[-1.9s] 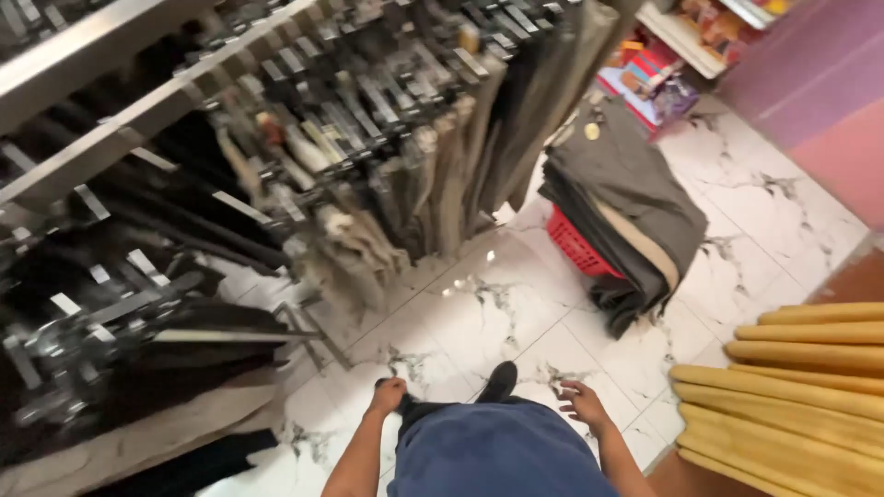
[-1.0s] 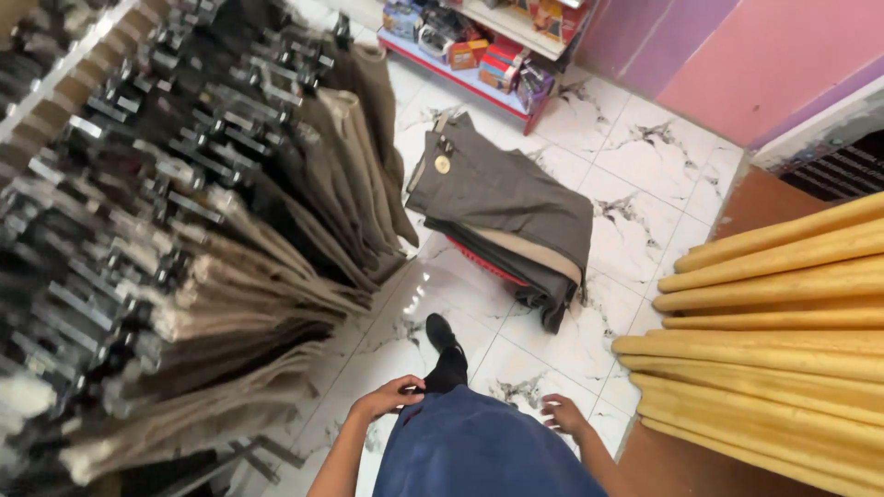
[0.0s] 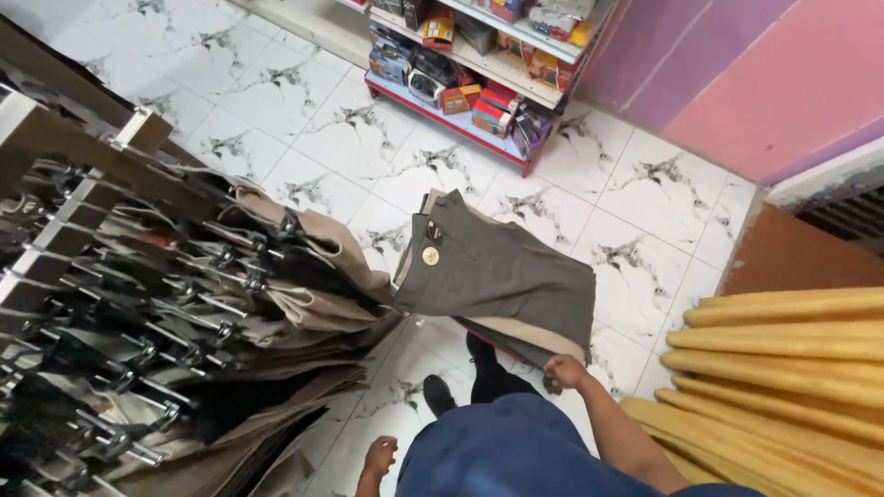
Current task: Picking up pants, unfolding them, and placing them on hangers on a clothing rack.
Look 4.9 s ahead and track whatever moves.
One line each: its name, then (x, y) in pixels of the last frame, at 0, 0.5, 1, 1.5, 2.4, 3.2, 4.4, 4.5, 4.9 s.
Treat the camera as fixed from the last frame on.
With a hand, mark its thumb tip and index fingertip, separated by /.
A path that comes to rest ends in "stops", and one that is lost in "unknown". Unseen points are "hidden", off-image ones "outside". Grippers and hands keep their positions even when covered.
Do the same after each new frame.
dark gray pants: (495, 271) (495, 271) (495, 271) (468, 262) (487, 263) (467, 262) (511, 273) (499, 259) (509, 260)
left hand: (394, 438)/(399, 439) (427, 357)/(433, 357) (431, 348)/(427, 349) (422, 289)/(392, 307) (427, 284)/(408, 311) (426, 292)/(415, 317) (495, 325)/(508, 298) (490, 308)/(485, 290) (477, 307)/(471, 297)
right hand: (547, 365)/(544, 370) (559, 309)/(553, 314) (526, 281)/(524, 285) (465, 215)/(460, 204) (490, 207)/(483, 196) (449, 210)/(456, 188) (544, 222)/(535, 215) (530, 216)/(520, 206) (527, 216)/(524, 202)

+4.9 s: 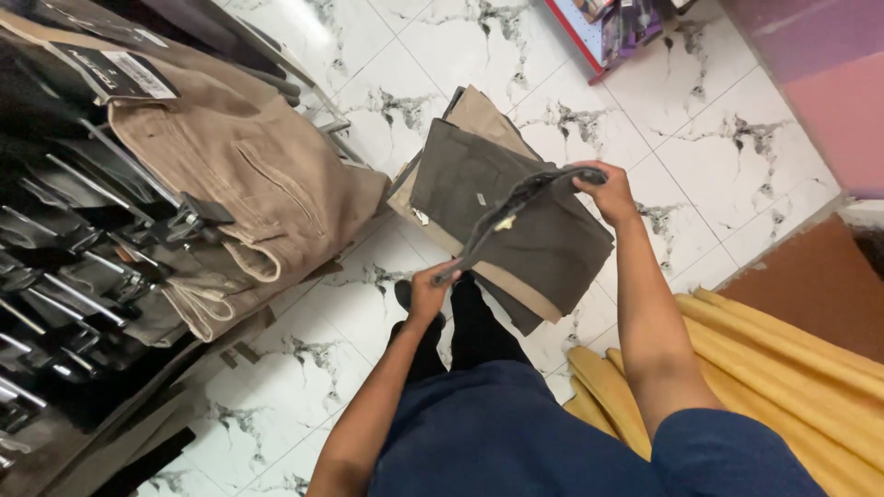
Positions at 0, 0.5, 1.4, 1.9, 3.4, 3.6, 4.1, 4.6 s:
dark gray pants: (522, 221) (548, 327) (482, 487) outside outside outside outside outside
left hand: (464, 273)/(461, 260) (460, 362)/(491, 365) (378, 468)/(359, 439) outside outside outside outside outside
right hand: (566, 182)/(570, 162) (638, 380)/(633, 361) outside outside outside outside outside outside

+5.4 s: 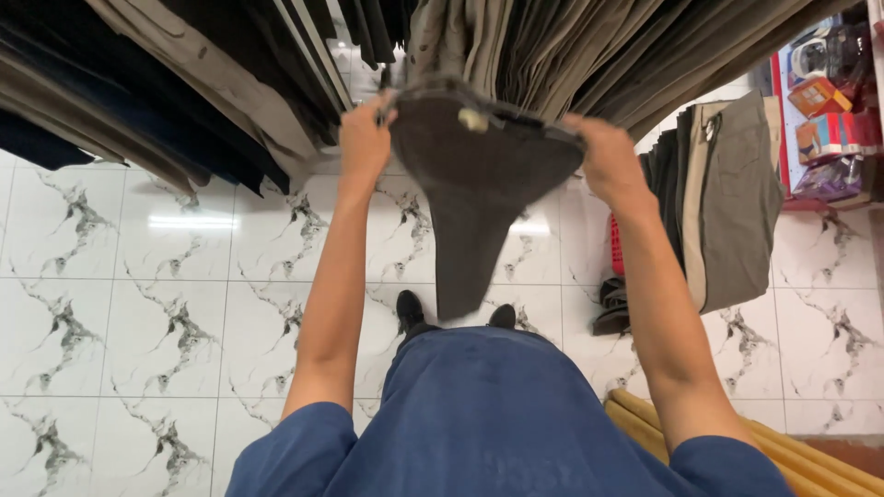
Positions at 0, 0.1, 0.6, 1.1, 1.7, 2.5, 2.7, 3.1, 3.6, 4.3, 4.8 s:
dark gray pants: (477, 168) (480, 139) (463, 238) (466, 223) (505, 132) (497, 214) (474, 225) (492, 243) (489, 144) (493, 242) (483, 193)
left hand: (398, 111)/(393, 102) (365, 120)/(391, 66) (390, 264)/(407, 249) (368, 172)/(346, 150) (524, 220)/(486, 167) (454, 207)/(449, 198) (398, 195)/(394, 190) (408, 252)/(412, 227) (416, 85)/(417, 76) (399, 232)/(404, 223) (424, 144)/(409, 147)
right hand: (587, 141)/(562, 120) (620, 135)/(599, 94) (564, 251)/(539, 242) (551, 197)/(550, 177) (520, 179)/(501, 170) (562, 203)/(627, 204) (555, 222)/(560, 210) (569, 237)/(578, 221) (618, 128)/(594, 115) (609, 248)/(601, 250) (593, 154)/(584, 154)

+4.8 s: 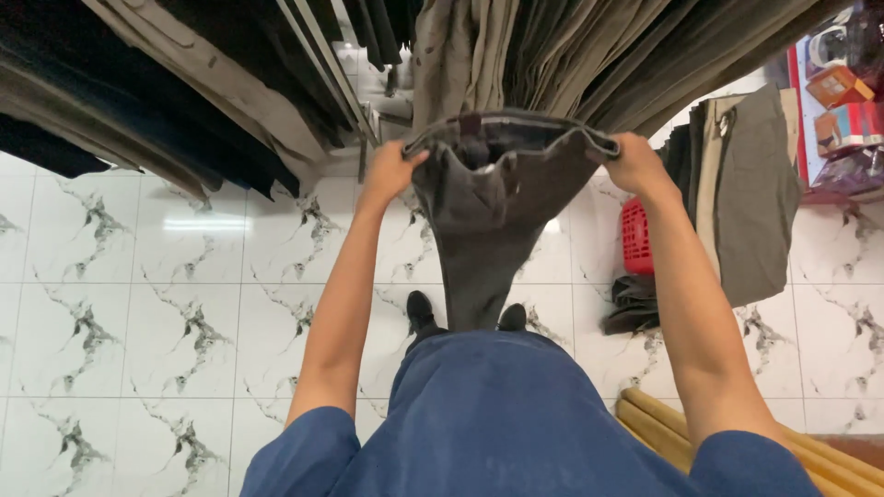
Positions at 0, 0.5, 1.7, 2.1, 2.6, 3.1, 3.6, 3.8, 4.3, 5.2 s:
dark gray pants: (490, 200) (483, 229) (484, 205) (483, 238) (492, 215) (516, 212) (504, 178) (499, 184) (499, 169) (499, 190)
left hand: (432, 152)/(417, 155) (409, 268)/(429, 258) (408, 250)/(426, 242) (409, 209)/(414, 193) (411, 184)/(412, 181) (409, 217)/(412, 210) (440, 168)/(435, 153) (426, 165)/(420, 151) (461, 164)/(455, 153) (497, 184)/(497, 179)
right hand: (601, 161)/(592, 160) (590, 266)/(567, 261) (610, 253)/(575, 231) (597, 207)/(576, 199) (613, 180)/(606, 185) (621, 206)/(608, 208) (629, 126)/(631, 114) (625, 131)/(629, 115) (602, 151)/(640, 118) (500, 197)/(520, 169)

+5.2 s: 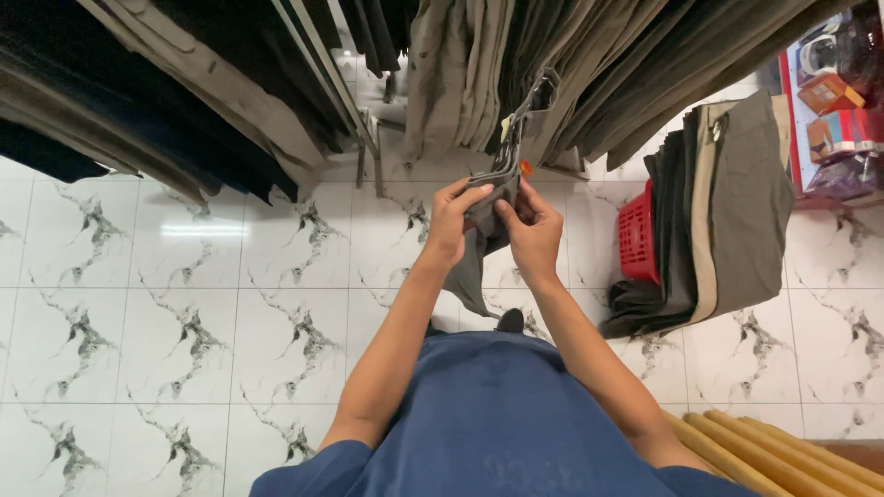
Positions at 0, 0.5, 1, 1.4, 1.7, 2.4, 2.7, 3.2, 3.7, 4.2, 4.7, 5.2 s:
dark gray pants: (495, 193) (503, 192) (500, 168) (502, 165) (494, 166) (515, 217) (506, 216) (498, 202) (496, 205) (513, 201) (502, 199) (504, 189)
left hand: (492, 188)/(493, 182) (457, 168)/(460, 167) (516, 190)/(502, 185) (506, 193)/(510, 181) (489, 192)/(517, 178) (429, 164)/(419, 159) (416, 183)/(414, 175) (408, 166)/(409, 158) (399, 168)/(383, 165) (494, 176)/(479, 166) (409, 150)/(392, 150) (401, 151)/(387, 153)
right hand: (495, 201)/(515, 173) (565, 176)/(566, 174) (513, 188)/(523, 185) (514, 193)/(523, 185) (528, 186)/(533, 175) (626, 226)/(625, 156) (621, 204)/(636, 197) (615, 180)/(607, 168) (640, 176)/(630, 168) (550, 179)/(551, 166) (635, 172)/(632, 161) (632, 174)/(631, 160)

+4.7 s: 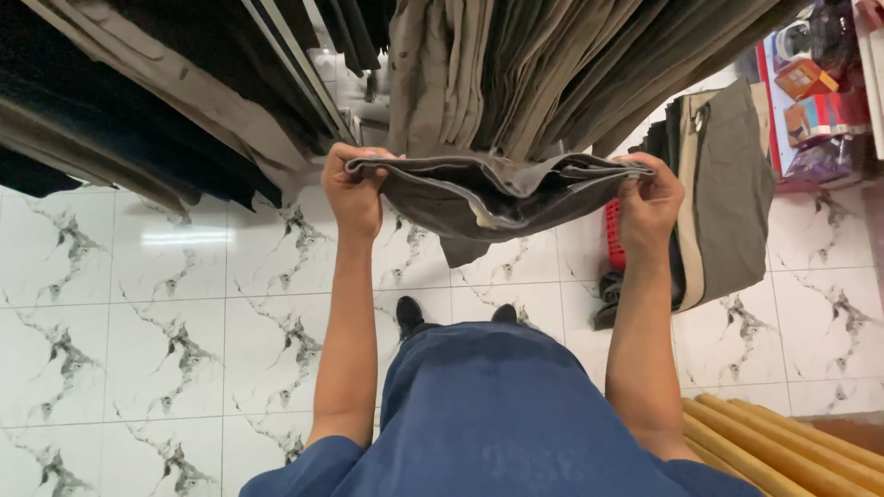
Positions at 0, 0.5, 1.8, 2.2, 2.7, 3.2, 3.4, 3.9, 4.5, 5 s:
dark gray pants: (490, 203) (492, 192) (503, 197) (503, 206) (484, 215) (487, 223) (481, 225) (469, 206) (482, 228) (476, 225)
left hand: (393, 157)/(376, 158) (385, 158)/(370, 160) (399, 175)/(381, 149) (442, 211)/(445, 181) (371, 202)/(368, 172) (382, 218)/(375, 202) (384, 194)/(373, 180) (369, 176)/(349, 161) (486, 204)/(507, 190) (455, 198)/(454, 175)
right hand: (623, 170)/(618, 159) (619, 172)/(617, 158) (627, 176)/(630, 166) (587, 174)/(590, 163) (617, 189)/(621, 181) (615, 207)/(618, 192) (600, 193)/(604, 176) (571, 178)/(581, 167) (512, 224)/(526, 173) (541, 213)/(535, 204)

